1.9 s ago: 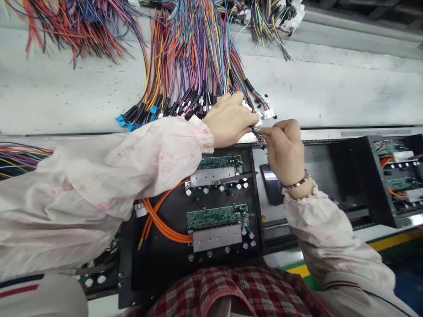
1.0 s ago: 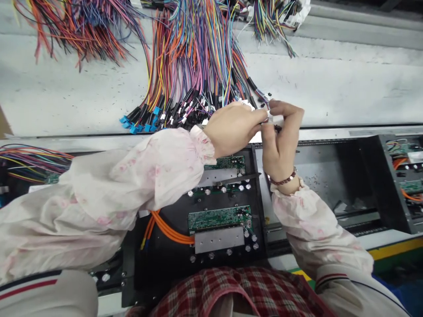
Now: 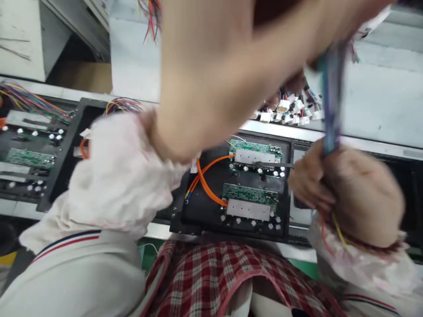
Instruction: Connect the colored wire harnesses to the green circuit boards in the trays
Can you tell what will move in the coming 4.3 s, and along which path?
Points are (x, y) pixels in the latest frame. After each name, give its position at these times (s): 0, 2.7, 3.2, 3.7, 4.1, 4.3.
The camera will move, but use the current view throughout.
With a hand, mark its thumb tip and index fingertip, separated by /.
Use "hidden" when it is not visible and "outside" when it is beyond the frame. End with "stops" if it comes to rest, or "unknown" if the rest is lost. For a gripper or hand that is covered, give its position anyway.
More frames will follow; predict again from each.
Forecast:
multicolored wire harness with white connectors: (332, 97) (214, 156) (213, 154) (209, 151) (208, 143) (211, 138)
left hand: (302, 39)/(281, 46) (205, 151)/(197, 149) (208, 151)/(193, 146) (211, 147)/(195, 144) (215, 142)/(201, 136) (217, 138)/(200, 135)
right hand: (319, 149)/(307, 173) (225, 147)/(226, 148) (227, 147)/(226, 148) (222, 146)/(221, 149) (236, 153)/(238, 156) (242, 141)/(241, 141)

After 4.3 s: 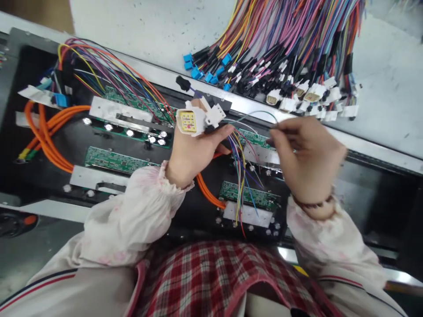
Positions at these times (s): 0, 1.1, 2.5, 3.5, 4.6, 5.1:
multicolored wire harness with white connectors: (226, 129) (225, 126) (226, 126) (224, 121) (234, 119) (228, 120)
right hand: (272, 140)/(269, 138) (267, 144)/(265, 148) (260, 133)/(260, 134) (295, 148)/(295, 147) (298, 160)/(296, 159) (285, 144)/(283, 143)

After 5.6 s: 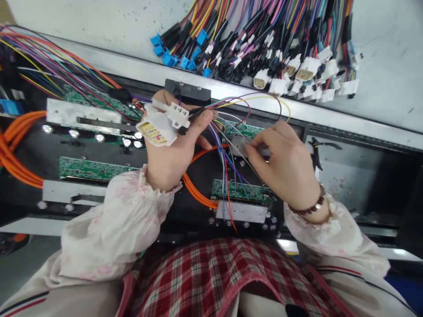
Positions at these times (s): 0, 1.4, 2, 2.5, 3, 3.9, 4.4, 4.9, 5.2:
left hand: (220, 114)/(187, 112) (225, 115)/(189, 115) (230, 118)/(188, 117) (228, 114)/(187, 117) (221, 112)/(190, 110) (221, 108)/(191, 109) (223, 114)/(189, 120) unknown
right hand: (258, 149)/(262, 152) (244, 142)/(238, 145) (251, 126)/(248, 127) (251, 128)/(249, 129) (249, 141)/(251, 145) (260, 131)/(258, 132) (257, 132)/(261, 130) (304, 145)/(301, 144) (287, 138)/(285, 137)

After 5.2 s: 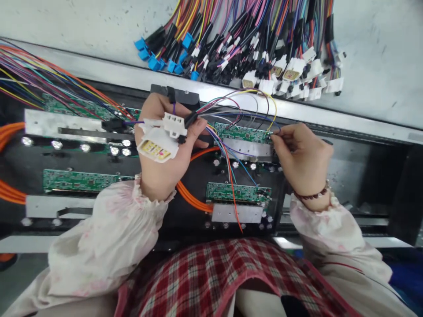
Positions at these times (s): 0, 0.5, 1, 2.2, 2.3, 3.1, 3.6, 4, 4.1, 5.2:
multicolored wire harness with white connectors: (197, 115) (191, 117) (189, 122) (194, 118) (197, 117) (195, 116) (196, 116) (189, 114) stops
left hand: (212, 127)/(186, 121) (208, 123)/(180, 122) (206, 125)/(182, 130) (209, 122)/(190, 125) (210, 123)/(191, 126) (210, 116)/(184, 127) (213, 118)/(193, 126) (210, 118)/(187, 127) (207, 117)/(186, 126) (206, 113)/(189, 125)
right hand: (274, 138)/(272, 137) (273, 141)/(276, 138) (222, 148)/(224, 142) (290, 144)/(295, 143) (281, 143)/(287, 141) (255, 132)/(255, 133) (253, 132)/(254, 133) (239, 144)/(239, 144) (241, 141)/(239, 145) (224, 128)/(222, 129)

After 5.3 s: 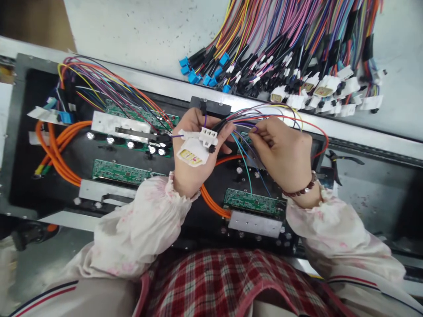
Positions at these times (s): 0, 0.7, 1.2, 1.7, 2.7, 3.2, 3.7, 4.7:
multicolored wire harness with white connectors: (226, 122) (225, 121) (225, 120) (229, 123) (230, 124) (229, 123) (233, 127) (235, 130)
left hand: (246, 122)/(225, 131) (244, 124)/(223, 126) (247, 122)/(228, 125) (246, 125)/(231, 132) (240, 130)/(227, 131) (243, 128)/(228, 127) (238, 130)/(226, 134) (221, 143)/(221, 136)
right hand: (252, 136)/(251, 137) (271, 154)/(271, 157) (277, 144)/(274, 142) (273, 144)/(271, 144) (301, 148)/(299, 148) (294, 155)/(298, 154) (282, 140)/(281, 140) (277, 139)/(281, 140)

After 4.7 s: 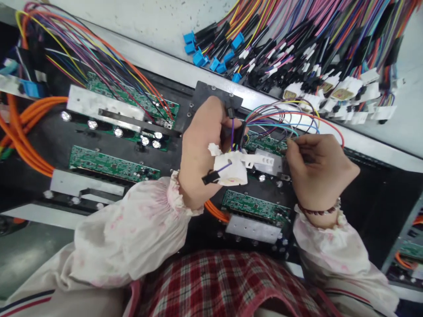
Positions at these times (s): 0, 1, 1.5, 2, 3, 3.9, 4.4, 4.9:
multicolored wire harness with white connectors: (245, 128) (229, 130) (238, 121) (255, 115) hidden hidden hidden hidden
pink and blue wire harness with black connectors: hidden hidden (288, 38) hidden (242, 109) (238, 104) (236, 107) (239, 102)
left hand: (229, 141)/(233, 134) (204, 170)/(212, 147) (219, 164)/(225, 151) (264, 197)/(271, 162) (256, 112)/(240, 100) (250, 108)/(234, 104) (249, 110)/(235, 105) (250, 103)/(232, 102)
right hand: (289, 143)/(292, 144) (238, 127)/(246, 94) (275, 49)/(269, 44) unknown

